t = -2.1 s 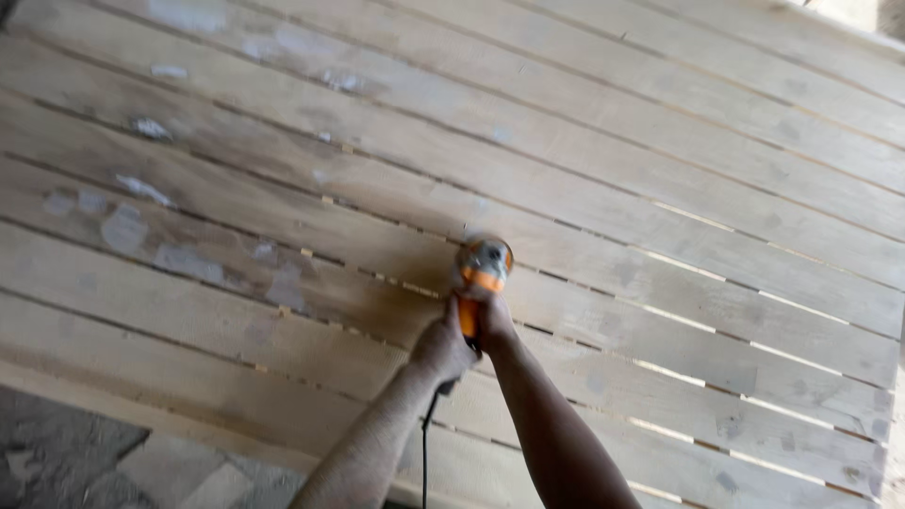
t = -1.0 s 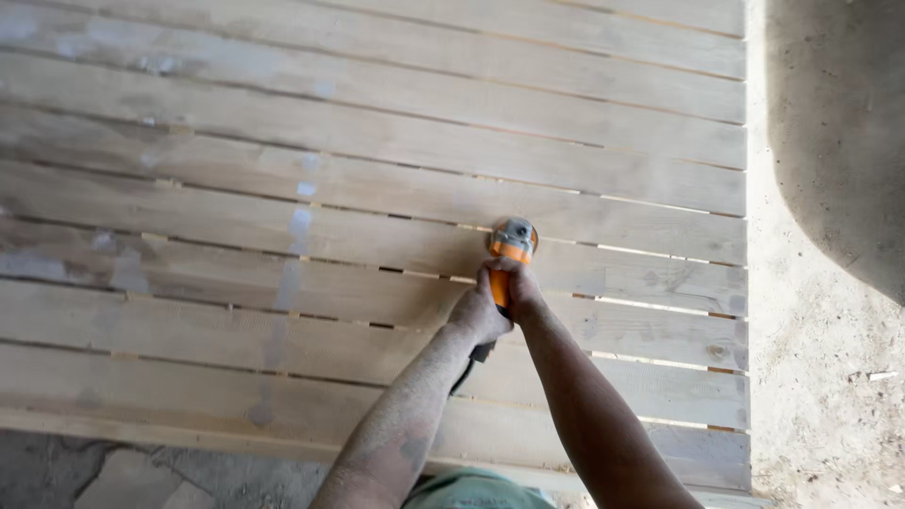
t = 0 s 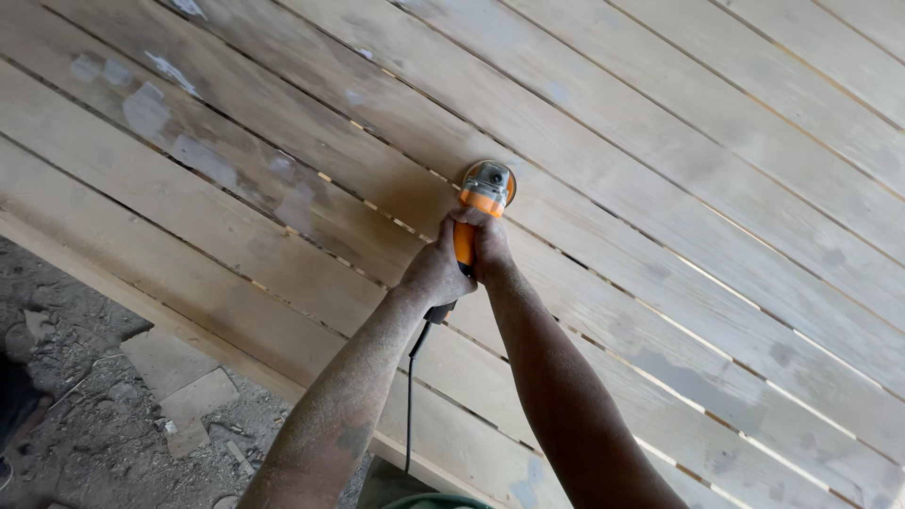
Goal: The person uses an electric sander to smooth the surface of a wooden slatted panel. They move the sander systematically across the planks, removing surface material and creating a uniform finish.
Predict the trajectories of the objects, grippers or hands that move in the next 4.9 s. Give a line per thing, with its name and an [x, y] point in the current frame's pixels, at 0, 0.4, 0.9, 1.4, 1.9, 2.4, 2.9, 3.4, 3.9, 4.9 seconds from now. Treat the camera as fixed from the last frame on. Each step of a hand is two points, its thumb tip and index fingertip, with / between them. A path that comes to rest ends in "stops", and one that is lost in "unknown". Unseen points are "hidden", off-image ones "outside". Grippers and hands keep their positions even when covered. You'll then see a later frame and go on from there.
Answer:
orange electric sander: [475, 215] [330, 127] [473, 229] [670, 309] [478, 179] [335, 80] [520, 217] [720, 303] [543, 218] [569, 260]
left hand: [467, 285]/[446, 212] [339, 200]/[302, 120] [463, 294]/[448, 222] [642, 370]/[643, 300] [460, 242]/[452, 168] [335, 167]/[313, 102] [497, 283]/[490, 210] [681, 355]/[694, 281] [524, 287]/[518, 212] [549, 327]/[543, 250]
right hand: [458, 215]/[454, 211] [310, 115]/[314, 118] [457, 224]/[454, 222] [656, 309]/[642, 300] [466, 178]/[461, 174] [318, 95]/[324, 98] [503, 211]/[498, 211] [708, 294]/[699, 284] [529, 218]/[523, 214] [557, 261]/[550, 257]

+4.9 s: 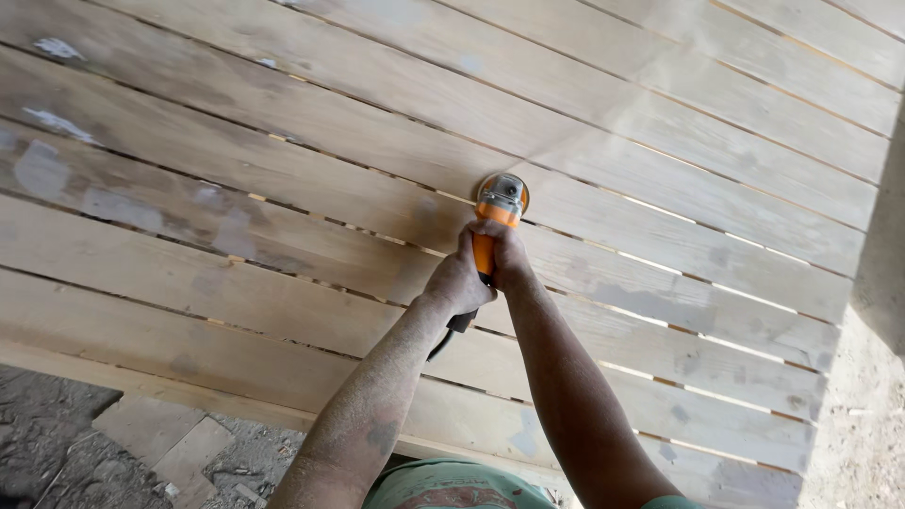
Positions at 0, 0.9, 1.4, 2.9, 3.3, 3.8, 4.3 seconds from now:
orange electric sander: [492, 226] [340, 205] [358, 198] [208, 176] [451, 216] [534, 245] [214, 126]
left hand: [488, 293]/[466, 223] [346, 276]/[311, 205] [365, 272]/[330, 201] [231, 260]/[178, 187] [439, 281]/[420, 208] [512, 300]/[505, 237] [226, 220]/[182, 143]
right hand: [481, 229]/[474, 226] [322, 207]/[322, 204] [337, 201]/[340, 199] [182, 181]/[188, 179] [437, 214]/[429, 209] [521, 241]/[511, 235] [191, 132]/[197, 132]

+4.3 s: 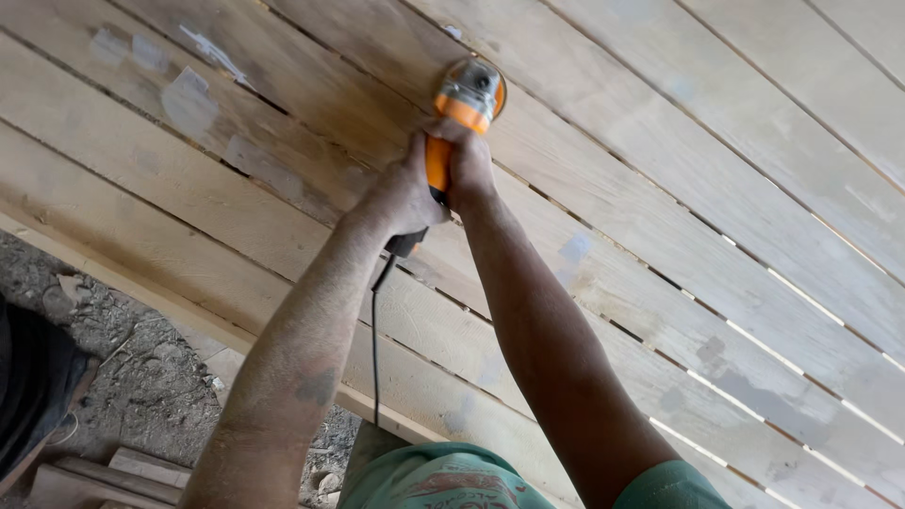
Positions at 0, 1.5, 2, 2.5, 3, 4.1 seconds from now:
orange electric sander: [454, 129] [492, 148] [584, 210] [718, 294] [466, 160] [631, 260]
left hand: [441, 219]/[420, 139] [482, 233]/[457, 145] [558, 279]/[552, 191] [682, 354]/[689, 281] [452, 237]/[430, 156] [593, 321]/[593, 253]
right hand: [435, 131]/[430, 129] [478, 148]/[468, 139] [572, 199]/[562, 193] [707, 292]/[692, 279] [450, 162]/[439, 154] [624, 252]/[613, 234]

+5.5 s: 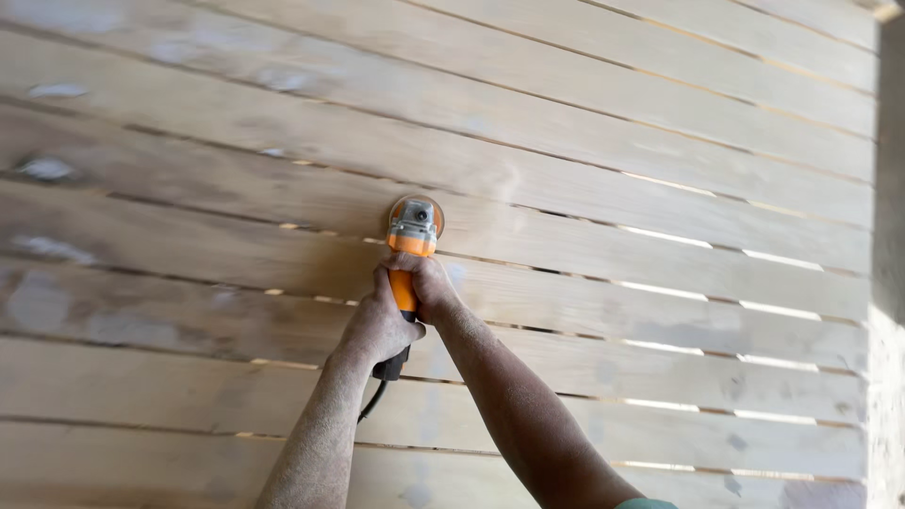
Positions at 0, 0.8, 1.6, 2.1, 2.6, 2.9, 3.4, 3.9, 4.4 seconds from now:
orange electric sander: [407, 259] [670, 307] [503, 296] [661, 314] [767, 357] [705, 340] [594, 308] [751, 343] [704, 332]
left hand: [417, 333]/[383, 261] [657, 373]/[641, 304] [520, 368]/[478, 299] [666, 383]/[632, 306] [773, 421]/[740, 354] [715, 403]/[676, 341] [610, 369]/[565, 311] [760, 410]/[724, 340] [713, 399]/[674, 337]
right hand: [390, 261]/[389, 258] [661, 307]/[646, 297] [490, 300]/[482, 297] [652, 311]/[637, 306] [759, 356]/[741, 350] [699, 344]/[682, 337] [581, 311]/[570, 308] [742, 339]/[724, 335] [699, 336]/[682, 334]

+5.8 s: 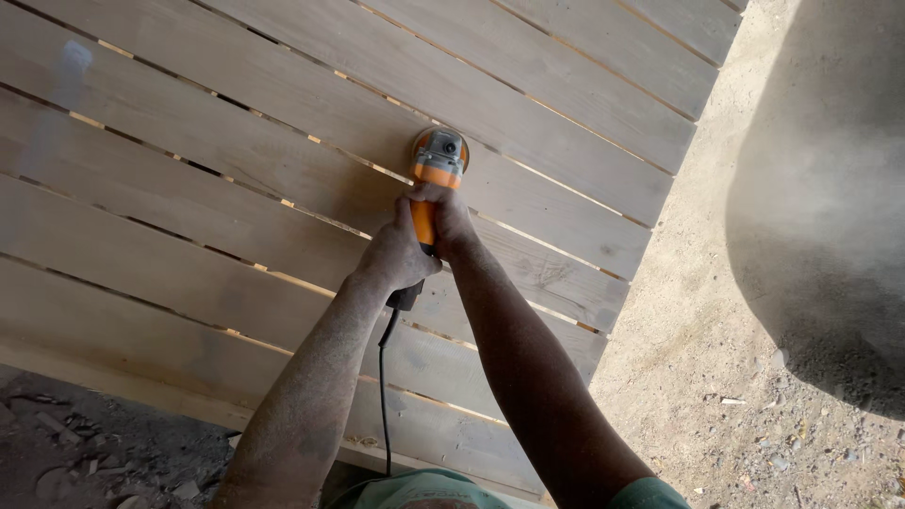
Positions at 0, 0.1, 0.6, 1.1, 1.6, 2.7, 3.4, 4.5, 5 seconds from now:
orange electric sander: [431, 189] [383, 176] [521, 221] [615, 294] [558, 276] [403, 178] [608, 258] [356, 136] [551, 234]
left hand: [434, 266]/[402, 192] [397, 256]/[357, 181] [509, 295]/[490, 221] [591, 356]/[585, 288] [548, 338]/[535, 273] [404, 250]/[377, 179] [581, 315]/[581, 248] [361, 220]/[327, 140] [531, 301]/[523, 225]
right hand: [416, 192]/[411, 185] [367, 181]/[362, 176] [511, 224]/[504, 217] [604, 299]/[591, 288] [550, 281]/[538, 274] [385, 177]/[381, 173] [601, 258]/[588, 248] [337, 138]/[333, 139] [541, 231]/[529, 225]

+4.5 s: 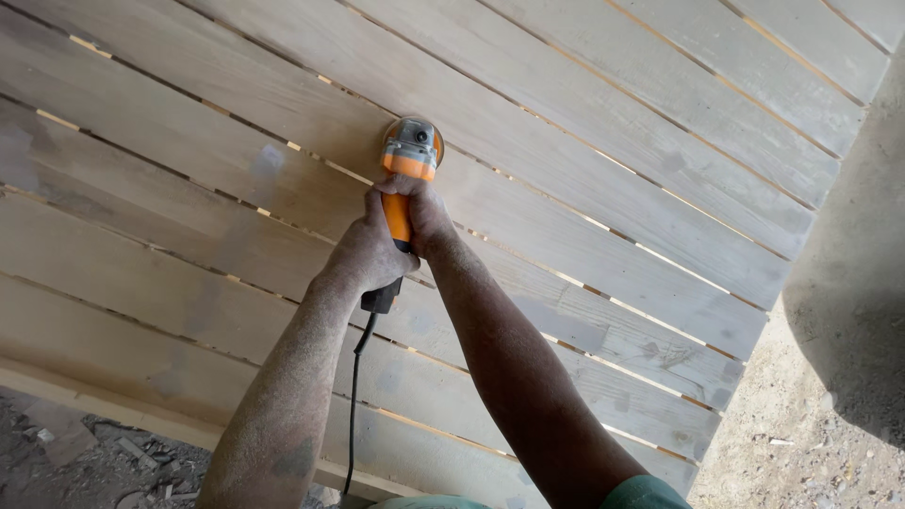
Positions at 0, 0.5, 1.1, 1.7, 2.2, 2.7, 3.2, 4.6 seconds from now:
orange electric sander: [403, 182] [602, 271] [585, 264] [427, 212] [691, 310] [641, 263] [308, 154] [689, 335]
left hand: [410, 266]/[374, 187] [583, 343]/[572, 262] [570, 335]/[557, 255] [439, 287]/[399, 209] [672, 376]/[668, 294] [627, 331]/[616, 255] [330, 247]/[281, 165] [676, 402]/[662, 328]
right hand: [385, 186]/[380, 184] [591, 269]/[577, 261] [573, 263]/[558, 254] [411, 211]/[407, 205] [684, 307]/[670, 291] [631, 260]/[618, 245] [291, 163]/[286, 155] [681, 333]/[665, 320]

